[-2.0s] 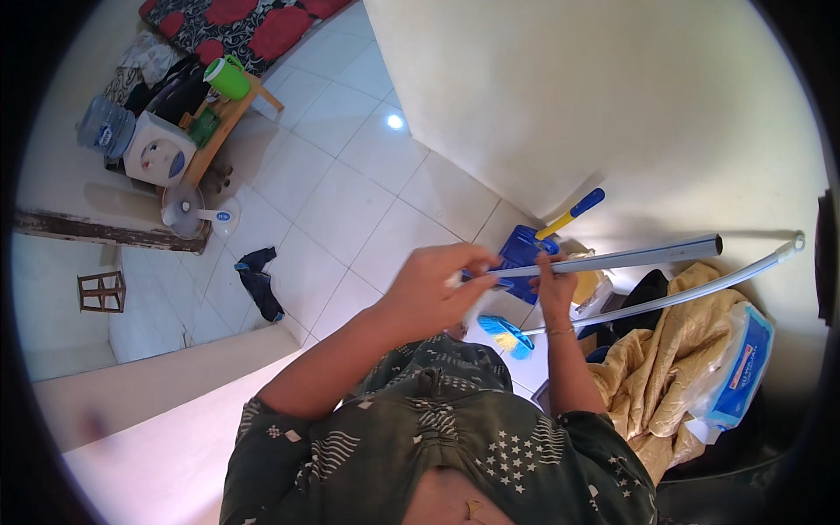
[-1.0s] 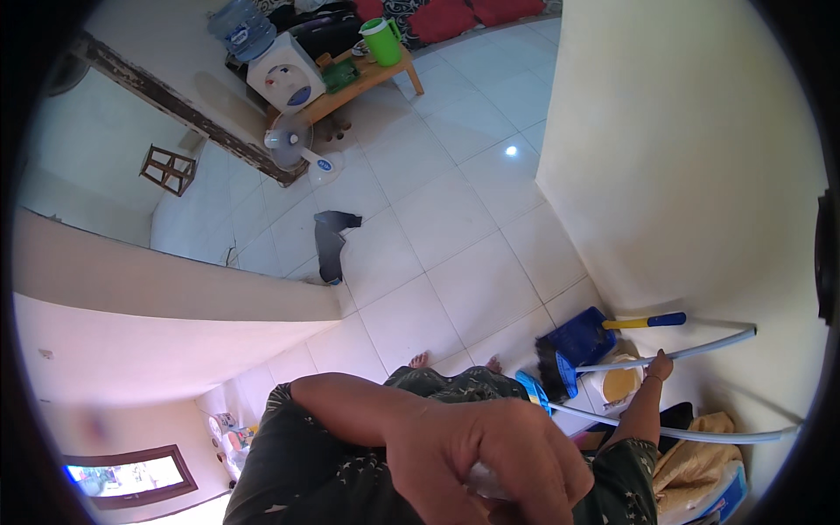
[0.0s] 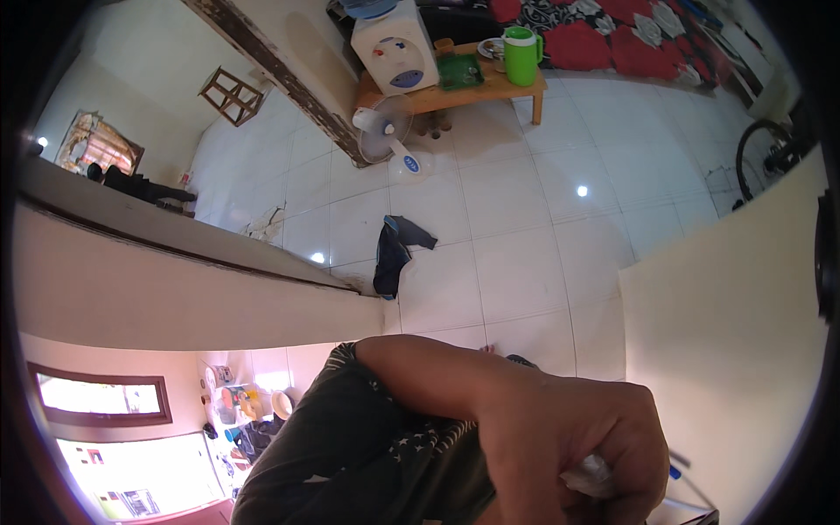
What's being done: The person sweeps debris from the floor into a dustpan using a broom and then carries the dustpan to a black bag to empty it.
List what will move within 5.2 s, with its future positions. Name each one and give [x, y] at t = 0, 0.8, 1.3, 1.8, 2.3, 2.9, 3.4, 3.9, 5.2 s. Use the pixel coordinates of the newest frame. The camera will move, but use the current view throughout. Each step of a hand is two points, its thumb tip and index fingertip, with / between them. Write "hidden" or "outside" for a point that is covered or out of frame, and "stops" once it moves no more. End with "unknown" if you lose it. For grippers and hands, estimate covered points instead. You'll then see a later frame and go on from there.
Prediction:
crumpled white tissue: [588, 475] [673, 159] [474, 110] hidden hidden hidden hidden [478, 390] [511, 247]
left hand: outside [764, 229]/[738, 196] [505, 128]/[535, 137] [446, 284]/[443, 286] [403, 370]/[396, 372] [403, 325]/[401, 328] [427, 311]/[429, 315] [492, 391]/[499, 390] [536, 264]/[549, 233]
right hand: [604, 406]/[607, 407] [641, 310]/[645, 313] [603, 328]/[604, 331] [599, 319]/[602, 320] [610, 351]/[613, 344] [520, 464]/[518, 465] [538, 460]/[535, 465] [520, 520]/[515, 523] [552, 270]/[545, 269]

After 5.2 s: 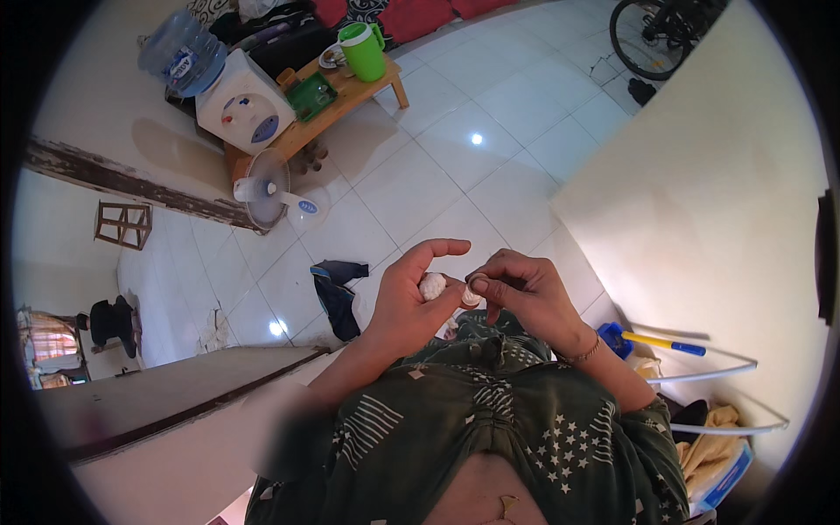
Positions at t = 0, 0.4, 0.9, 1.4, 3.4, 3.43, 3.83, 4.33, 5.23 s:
crumpled white tissue: [432, 285] [433, 194] hidden hidden outside outside outside outside [264, 46]
left hand: [465, 290]/[463, 250] [454, 192]/[451, 167] [393, 312]/[392, 314] [377, 121]/[377, 126] outside outside outside outside [265, 44]/[262, 50]
right hand: [483, 285]/[476, 286] [484, 176]/[481, 177] [510, 150]/[512, 156] [553, 137]/[556, 139] outside/[403, 5] [408, 1]/[403, 7] [325, 20]/[326, 21] [293, 46]/[295, 47] [270, 40]/[277, 39]

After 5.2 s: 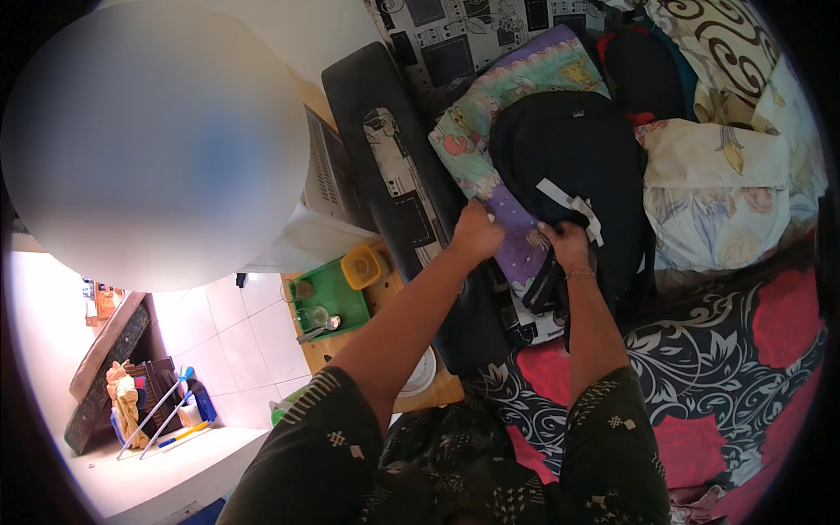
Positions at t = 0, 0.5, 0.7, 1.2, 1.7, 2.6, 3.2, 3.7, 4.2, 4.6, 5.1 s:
crumpled white tissue: [491, 218] [498, 219] hidden hidden hidden hidden [426, 169] [417, 168] [420, 168] stops
black backpack with grey strap: [575, 184] [582, 185] [586, 198] stops
left hand: [494, 221]/[483, 211] [505, 221]/[496, 191] [477, 220]/[480, 202] [427, 166]/[423, 153] [435, 168]/[431, 155] [431, 174]/[426, 161] [426, 167]/[420, 155] stops
right hand: [540, 224]/[555, 234] [557, 256]/[572, 252] [561, 240]/[568, 238] [452, 71]/[460, 71] [466, 96]/[470, 97] [468, 229]/[464, 235] [510, 327]/[513, 326] [531, 257]/[530, 259] [492, 276]/[503, 255] [478, 238]/[488, 227] [512, 278]/[511, 282]

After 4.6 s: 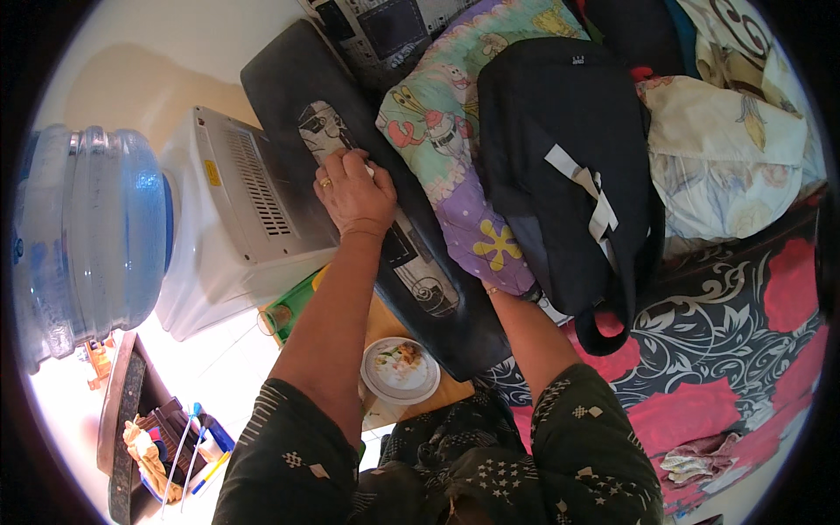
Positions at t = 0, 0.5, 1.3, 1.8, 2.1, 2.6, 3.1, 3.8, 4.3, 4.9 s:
crumpled white tissue: [370, 171] [376, 168] hidden hidden outside outside outside hidden hidden hidden
translucent plastic bag with packets inside: hidden [484, 263] [500, 479] outside outside outside outside outside outside outside
left hand: [373, 168]/[362, 155] [378, 166]/[366, 153] [409, 503]/[460, 432] outside outside outside outside outside outside outside
right hand: [454, 228]/[463, 212] [504, 277]/[504, 280] [587, 475]/[560, 460] outside outside outside outside outside outside outside

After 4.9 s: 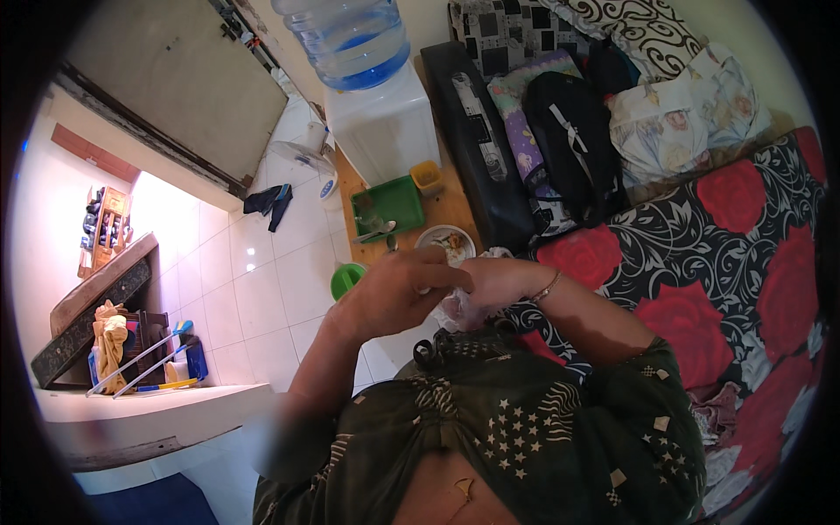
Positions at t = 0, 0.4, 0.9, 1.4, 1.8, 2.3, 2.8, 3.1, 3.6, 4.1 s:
crumpled white tissue: hidden hidden hidden [410, 278] [413, 265] [443, 276] [442, 296] [464, 296] [468, 289] hidden
translucent plastic bag with packets inside: [459, 307] [483, 321] [485, 298] [499, 268] [489, 279] [485, 295] [487, 316] [501, 323] [486, 301] [475, 220]
left hand: [441, 292]/[464, 285] [482, 315]/[501, 308] [470, 304]/[490, 298] [429, 278]/[439, 269] [436, 265]/[440, 256] [471, 278]/[480, 266] [464, 309]/[463, 301] [491, 304]/[493, 292] [482, 266]/[490, 279] [466, 209]/[466, 221]
right hand: [467, 321]/[462, 310] [437, 305]/[426, 303] [498, 264]/[511, 244] [539, 274]/[540, 270] [553, 260]/[548, 254] [504, 312]/[482, 267] [488, 294]/[481, 297] [491, 308]/[484, 307] [496, 266]/[501, 257] [495, 248]/[499, 239]

